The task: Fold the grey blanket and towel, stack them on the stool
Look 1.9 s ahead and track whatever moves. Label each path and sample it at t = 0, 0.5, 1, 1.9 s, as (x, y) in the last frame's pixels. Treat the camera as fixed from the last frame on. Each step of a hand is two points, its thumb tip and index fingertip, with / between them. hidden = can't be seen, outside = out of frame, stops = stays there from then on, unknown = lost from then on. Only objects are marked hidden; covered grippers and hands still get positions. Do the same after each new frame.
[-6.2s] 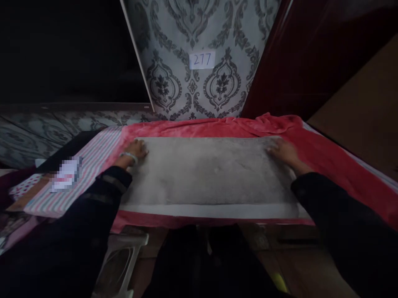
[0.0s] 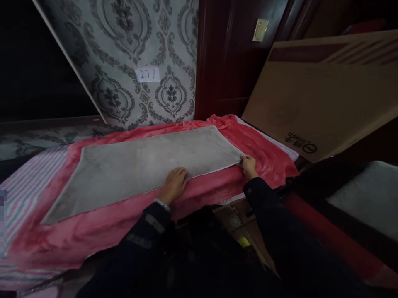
left hand: (186, 180)/(188, 174) (194, 175)/(194, 174) (197, 173)/(198, 174) (200, 176)/(204, 172)

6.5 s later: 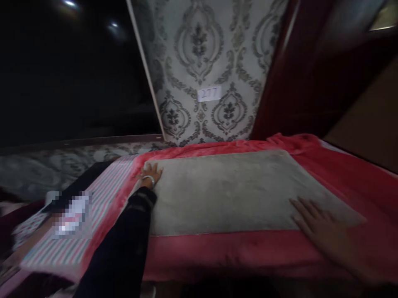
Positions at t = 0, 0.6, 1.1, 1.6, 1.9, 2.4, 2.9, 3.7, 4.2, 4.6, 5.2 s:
left hand: (161, 168)/(156, 164) (180, 172)/(177, 164) (171, 162)/(169, 157) (162, 158)/(155, 158) (218, 174)/(219, 164) unknown

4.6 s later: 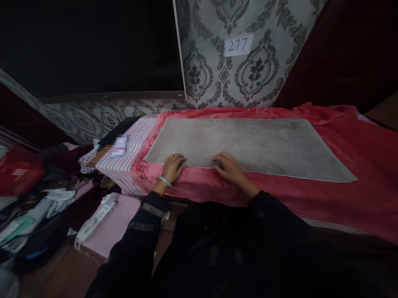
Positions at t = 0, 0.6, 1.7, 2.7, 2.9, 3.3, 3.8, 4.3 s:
grey towel: (236, 143) (236, 143) (236, 143) (224, 137) (225, 135) (225, 136) (221, 136) (222, 138)
left hand: (185, 164)/(187, 160) (173, 163)/(175, 164) (177, 159)/(176, 152) (283, 170)/(283, 170) (283, 169)/(283, 171) (280, 169)/(283, 172) (280, 168)/(281, 169) (283, 170)/(283, 172)
right hand: (214, 166)/(212, 164) (213, 165)/(209, 168) (223, 163)/(220, 165) (306, 170)/(299, 170) (307, 169)/(300, 171) (308, 170)/(302, 172) (307, 170)/(302, 172) (293, 166)/(290, 155)

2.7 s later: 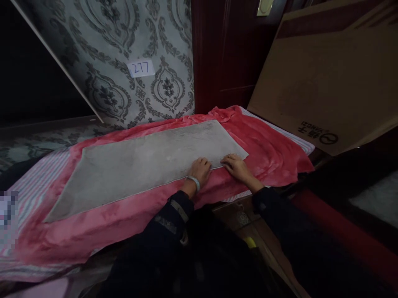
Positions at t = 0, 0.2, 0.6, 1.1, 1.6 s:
right hand: (224, 164)/(220, 165) (224, 163)/(221, 166) (224, 163)/(222, 166) (224, 163)/(222, 166) (216, 163)/(213, 155)

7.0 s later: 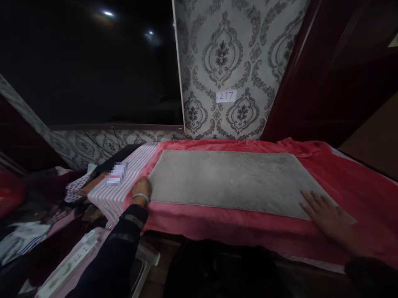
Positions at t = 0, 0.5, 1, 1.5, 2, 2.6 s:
left hand: (145, 184)/(146, 183) (186, 157)/(183, 152) (203, 161)/(200, 155) (177, 159)/(171, 156) (174, 157)/(171, 154) (158, 169)/(157, 164)

